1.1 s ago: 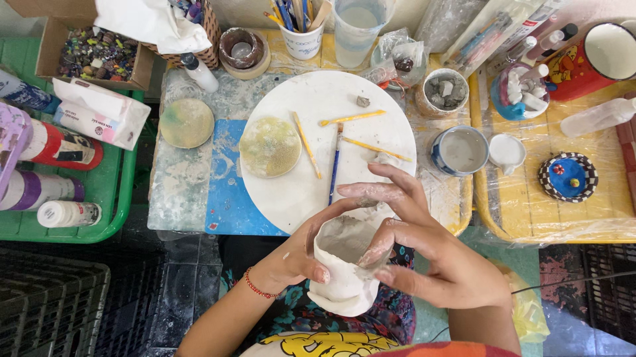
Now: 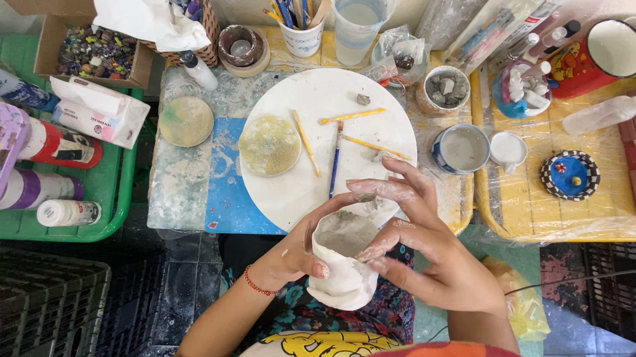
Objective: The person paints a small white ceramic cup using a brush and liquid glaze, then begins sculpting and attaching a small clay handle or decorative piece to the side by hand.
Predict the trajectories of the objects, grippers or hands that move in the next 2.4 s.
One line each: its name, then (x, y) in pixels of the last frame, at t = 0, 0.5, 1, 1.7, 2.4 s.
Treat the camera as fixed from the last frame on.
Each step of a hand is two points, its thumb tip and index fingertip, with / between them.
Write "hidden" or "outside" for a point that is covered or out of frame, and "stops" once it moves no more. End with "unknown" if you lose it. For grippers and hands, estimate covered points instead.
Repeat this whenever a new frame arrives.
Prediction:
left hand: (323, 268)/(365, 199) (331, 279)/(357, 191) (332, 284)/(348, 187) (330, 293)/(345, 188) (333, 289)/(350, 192)
right hand: (366, 269)/(373, 259) (366, 275)/(377, 256) (363, 279)/(377, 262) (371, 288)/(373, 269) (382, 279)/(323, 176)

